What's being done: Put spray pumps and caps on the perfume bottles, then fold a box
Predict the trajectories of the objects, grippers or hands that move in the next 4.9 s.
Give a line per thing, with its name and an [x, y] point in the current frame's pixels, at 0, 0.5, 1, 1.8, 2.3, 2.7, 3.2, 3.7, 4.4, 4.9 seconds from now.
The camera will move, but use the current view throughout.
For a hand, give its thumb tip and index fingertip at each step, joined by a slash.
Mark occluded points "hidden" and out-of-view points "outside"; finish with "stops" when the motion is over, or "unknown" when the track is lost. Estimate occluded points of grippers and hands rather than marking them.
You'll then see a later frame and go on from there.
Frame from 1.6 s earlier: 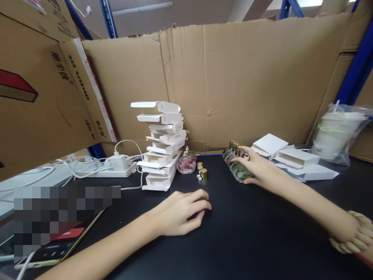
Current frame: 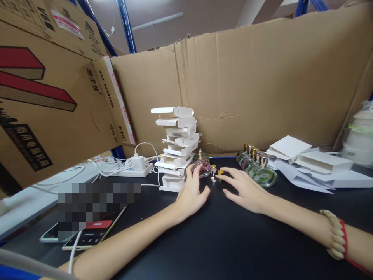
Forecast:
round perfume bottle with pink contents: [202, 169] [203, 172] [202, 173] [203, 175] [208, 177] [212, 179] [213, 180] [213, 180] [221, 188] [231, 198]
small gold spray nozzle: [214, 180] [214, 180] [214, 180] [214, 180] [214, 180] [219, 191] [218, 193] [220, 197] [230, 171] [229, 174]
left hand: [204, 187]/[202, 165] [203, 187]/[206, 173] [204, 190]/[208, 179] [203, 189]/[204, 189] [204, 188]/[205, 192] [206, 191]/[207, 194] [209, 192]/[209, 195] [211, 195]/[210, 196] [212, 199]/[208, 202] [216, 209]/[214, 211]
right hand: [223, 190]/[215, 178] [222, 196]/[212, 181] [224, 194]/[214, 185] [224, 192]/[215, 185] [225, 188]/[219, 185] [221, 190]/[227, 191] [221, 196]/[216, 194] [222, 199]/[218, 198] [233, 168]/[229, 162] [231, 172]/[223, 167]

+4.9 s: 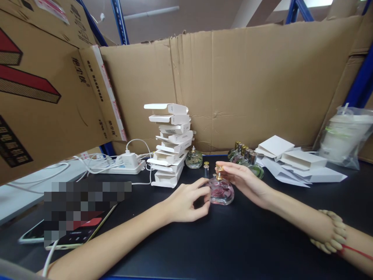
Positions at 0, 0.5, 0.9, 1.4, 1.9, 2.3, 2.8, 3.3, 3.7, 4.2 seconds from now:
right hand: [222, 168]/[215, 163] [220, 171]/[214, 171] [220, 170]/[215, 169] [219, 172]/[213, 169] [216, 178]/[212, 172] [218, 176]/[214, 170] [220, 175]/[213, 171] [219, 178]/[213, 173] [219, 180]/[214, 168] [212, 199]/[209, 166]

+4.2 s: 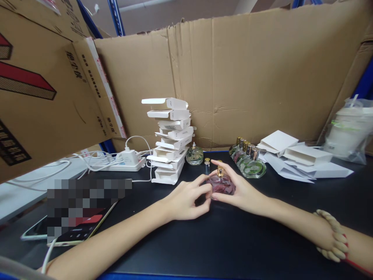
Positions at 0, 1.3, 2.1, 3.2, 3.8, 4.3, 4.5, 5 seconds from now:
round perfume bottle with pink contents: [221, 186] [221, 188] [218, 190] [219, 192] [217, 193] [215, 193] [214, 193] [220, 191]
gold bottle cap: [219, 163] [219, 163] [219, 163] [222, 171] [220, 170] [213, 175] [213, 176] [220, 176]
right hand: [213, 196]/[210, 162] [228, 168]/[218, 155] [219, 183]/[213, 160] [219, 178]/[220, 173] [221, 169]/[219, 164] [222, 175]/[215, 169] [216, 190]/[214, 170] [214, 191]/[219, 174]

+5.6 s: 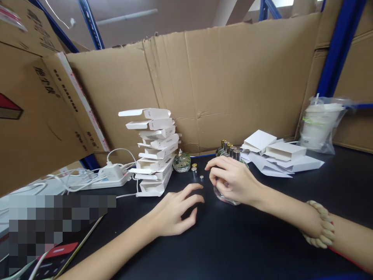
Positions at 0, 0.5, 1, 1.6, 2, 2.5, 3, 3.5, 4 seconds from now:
round perfume bottle with pink contents: [227, 191] [231, 180] [234, 176] [242, 173] stops
left hand: [195, 209]/[203, 204] [194, 208]/[201, 208] [193, 211]/[197, 216] [193, 212]/[197, 217] [192, 213]/[196, 218] [193, 206]/[197, 208] [185, 187]/[182, 168] [182, 175]/[180, 156] [183, 172]/[186, 162]
right hand: [221, 177]/[215, 185] [215, 174]/[210, 177] [215, 179]/[216, 179] [211, 176]/[211, 179] [214, 176]/[219, 179] [209, 184]/[203, 182] [203, 195]/[191, 193] [200, 198]/[195, 178] [201, 197]/[196, 181]

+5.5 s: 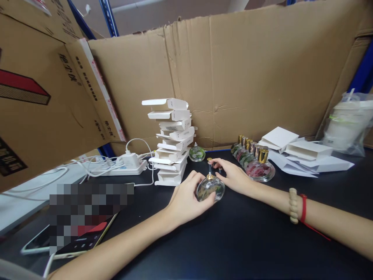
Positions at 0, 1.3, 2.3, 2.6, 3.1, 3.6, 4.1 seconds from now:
round perfume bottle with yellow-green contents: [210, 189] [206, 188] [204, 188] [205, 188] [213, 191] [237, 190] [249, 184]
gold bottle cap: [210, 162] [215, 166] [204, 170] [204, 171] [213, 173] hidden hidden
left hand: [210, 195]/[205, 188] [214, 188]/[205, 181] [214, 187]/[210, 180] [214, 188]/[209, 180] [211, 190]/[208, 179] [196, 174]/[196, 173] [198, 175]/[195, 172]
right hand: [216, 174]/[208, 165] [214, 171]/[209, 168] [207, 175]/[199, 167] [207, 175]/[200, 167] [207, 181]/[210, 171] [228, 172]/[225, 176] [239, 166]/[229, 166]

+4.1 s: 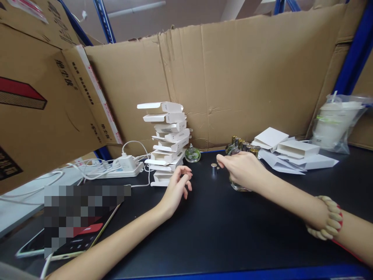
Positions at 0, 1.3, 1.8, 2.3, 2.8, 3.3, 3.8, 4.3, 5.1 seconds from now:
round perfume bottle with yellow-green contents: [241, 182] [259, 175] stops
round green perfume bottle with silver neck: [193, 155] [193, 155] [193, 155] [193, 155] [193, 155] [197, 154] [200, 159] [203, 171] [208, 181]
left hand: [192, 175]/[190, 172] [191, 180]/[192, 177] [191, 180]/[192, 180] [194, 185]/[196, 185] [199, 181]/[195, 162] [198, 161]/[198, 148] [201, 160]/[201, 151] [206, 173]/[209, 162] [207, 186]/[216, 177]
right hand: [231, 166]/[222, 165] [222, 173]/[228, 178] [220, 173]/[229, 179] [216, 172]/[210, 165] [213, 180]/[206, 170] [214, 179]/[212, 171] [220, 175]/[217, 172] [225, 173]/[215, 171] [221, 174]/[216, 177]

